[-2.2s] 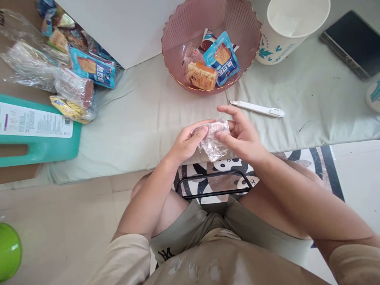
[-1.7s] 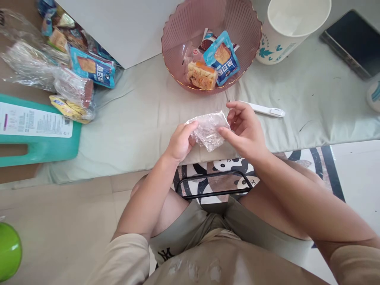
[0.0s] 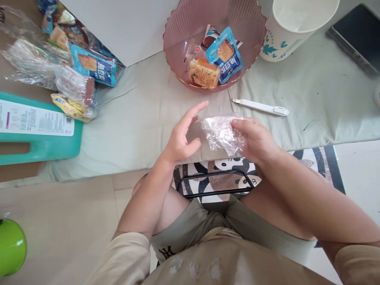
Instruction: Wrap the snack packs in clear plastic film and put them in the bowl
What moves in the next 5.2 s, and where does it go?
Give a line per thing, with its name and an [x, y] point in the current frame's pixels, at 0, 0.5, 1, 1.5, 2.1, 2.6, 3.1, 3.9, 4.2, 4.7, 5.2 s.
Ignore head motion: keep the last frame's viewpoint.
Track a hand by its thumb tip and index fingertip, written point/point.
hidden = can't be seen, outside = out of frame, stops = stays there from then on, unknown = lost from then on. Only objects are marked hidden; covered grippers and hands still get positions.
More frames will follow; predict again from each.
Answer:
small folded clear plastic film: [223, 134] [214, 138] [212, 134] [212, 138] [233, 101] outside [301, 18] outside hidden hidden hidden
large clear plastic film sheet: [74, 84] [74, 84] [74, 84] [74, 84] [74, 84] [74, 84] [74, 84] [74, 84] [74, 84] [74, 84] [68, 78]
brown snack pack with barcode: [77, 85] [77, 85] [77, 85] [77, 85] [77, 85] [77, 85] [77, 85] [77, 85] [77, 85] [77, 85] [69, 78]
left hand: [208, 139]/[207, 107] [210, 134]/[215, 122] [210, 139]/[209, 116] [215, 137]/[208, 128] [237, 114]/[232, 111] outside outside outside [210, 79]/[201, 100] [75, 79]/[88, 83] [69, 87]/[66, 79]
right hand: [225, 121]/[228, 133] [214, 135]/[217, 135] [216, 135]/[219, 120] [216, 129]/[216, 127] [261, 85]/[260, 84] [301, 61]/[300, 63] [313, 63]/[311, 69] [305, 62]/[299, 64] [252, 93]/[254, 89] [192, 131]/[190, 129] [187, 137]/[185, 135]

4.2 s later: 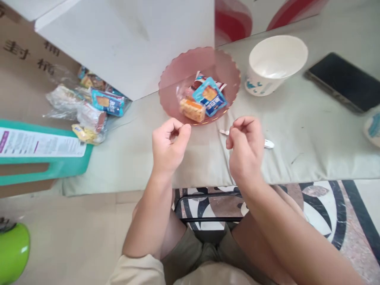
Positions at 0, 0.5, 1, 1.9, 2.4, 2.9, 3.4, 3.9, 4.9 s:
large clear plastic film sheet: [90, 118] [90, 118] [86, 115] [177, 148] [185, 141] [178, 138] [182, 141] [180, 139] [162, 137]
brown snack pack with barcode: [92, 119] [92, 119] [87, 115] [178, 148] [185, 142] [178, 139] [182, 141] [180, 139] [162, 138]
white utility knife: [266, 143] [266, 143] [266, 143] [266, 143] [266, 143] [240, 137] [188, 146] [186, 150] [181, 157]
left hand: [189, 125]/[181, 141] [90, 118]/[101, 118] [85, 123]/[85, 116] [173, 156]/[176, 152] [178, 154]/[179, 143] [176, 144]/[170, 131] [179, 148]/[178, 137] [177, 148]/[174, 136] [155, 145]/[154, 133]
right hand: [228, 135]/[229, 132] [180, 161]/[178, 159] [176, 165]/[174, 164] [176, 167]/[176, 135] [185, 168]/[180, 149] [234, 145]/[237, 140] [185, 153]/[184, 159] [184, 156]/[187, 165] [185, 162]/[187, 169]

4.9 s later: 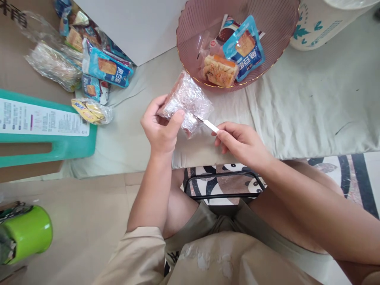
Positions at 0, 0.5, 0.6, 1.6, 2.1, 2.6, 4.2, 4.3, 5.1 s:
large clear plastic film sheet: [186, 103] [182, 103] [179, 106] [216, 130] [225, 131] [218, 124] [203, 119] [202, 121] [213, 143]
brown snack pack with barcode: [186, 104] [182, 104] [179, 107] [216, 130] [218, 132] [219, 125] [218, 129] stops
white utility knife: [211, 126] [210, 130] [210, 132] [273, 106] stops
left hand: [182, 110]/[173, 100] [163, 102]/[166, 103] [159, 101]/[167, 103] [207, 130]/[203, 115] [216, 138]/[217, 128] [174, 117]/[169, 113] [165, 99]/[161, 98] [157, 99]/[148, 99] [185, 118]/[186, 119]
right hand: [214, 133]/[213, 142] [215, 135]/[215, 144] [214, 136]/[215, 145] [244, 125]/[235, 105] [247, 126]/[249, 135] [277, 108]/[266, 118] [243, 119]/[234, 119] [248, 129]/[237, 132] unknown

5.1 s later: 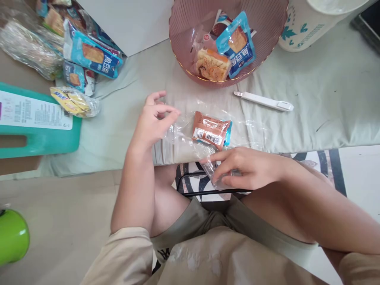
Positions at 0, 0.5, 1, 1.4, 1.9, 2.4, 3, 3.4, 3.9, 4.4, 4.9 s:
large clear plastic film sheet: [205, 139] [204, 137] [196, 138] [201, 138] [222, 136] [211, 132] [221, 129] [211, 129] [208, 128] [215, 121] [205, 116]
brown snack pack with barcode: [211, 131] [210, 131] [209, 130] [215, 129] [273, 19] [230, 28] stops
left hand: [178, 113]/[178, 114] [179, 114]/[178, 108] [169, 143]/[176, 110] [172, 140]/[189, 119] [174, 140]/[193, 116] [173, 140]/[194, 120] [177, 140]/[197, 117] [178, 137]/[192, 114] [180, 124]/[183, 104] [192, 143]/[194, 113] [177, 118]/[175, 126]

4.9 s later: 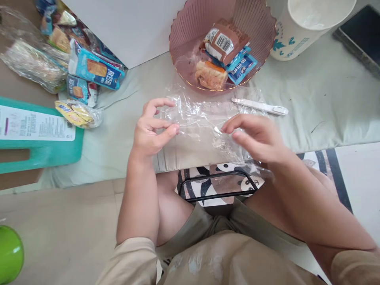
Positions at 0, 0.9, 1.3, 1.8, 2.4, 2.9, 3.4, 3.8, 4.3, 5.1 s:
large clear plastic film sheet: [207, 123] [209, 125] [208, 122] [207, 122] [210, 129] [209, 125] [208, 122] [200, 123] [201, 127] [205, 137]
white utility knife: [260, 106] [260, 106] [260, 106] [260, 106] [260, 106] [260, 106] [260, 106] [260, 106] [261, 109] [289, 100]
left hand: [179, 126]/[178, 133] [165, 124]/[165, 131] [161, 123]/[161, 131] [160, 124]/[161, 131] [156, 123]/[158, 130] [155, 124]/[157, 131] [155, 125]/[156, 133] [158, 126]/[156, 136] [157, 128]/[157, 137] [178, 147]/[176, 148]
right hand: [229, 132]/[228, 138] [261, 91]/[263, 101] [253, 99]/[252, 100] [256, 93]/[258, 106] [250, 106]/[260, 112] [254, 95]/[268, 104] [265, 94]/[286, 92] [271, 102]/[276, 93] [274, 119]/[269, 112] [235, 134]/[234, 135]

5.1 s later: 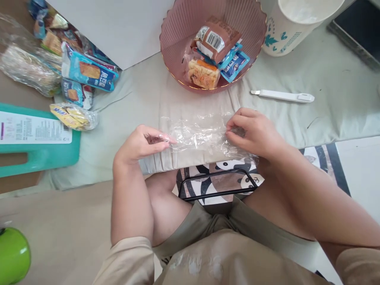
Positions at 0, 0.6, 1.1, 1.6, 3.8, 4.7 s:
large clear plastic film sheet: [199, 136] [199, 132] [199, 121] [199, 123] [197, 125] [198, 121]
left hand: [172, 147]/[170, 148] [180, 131]/[179, 118] [170, 111]/[166, 115] [160, 117]/[150, 106] [154, 115]/[152, 125] [153, 108]/[150, 120]
right hand: [230, 132]/[229, 133] [236, 139]/[237, 138] [237, 121]/[247, 119] [232, 121]/[237, 111] [235, 130]/[251, 147] [243, 127]/[258, 146]

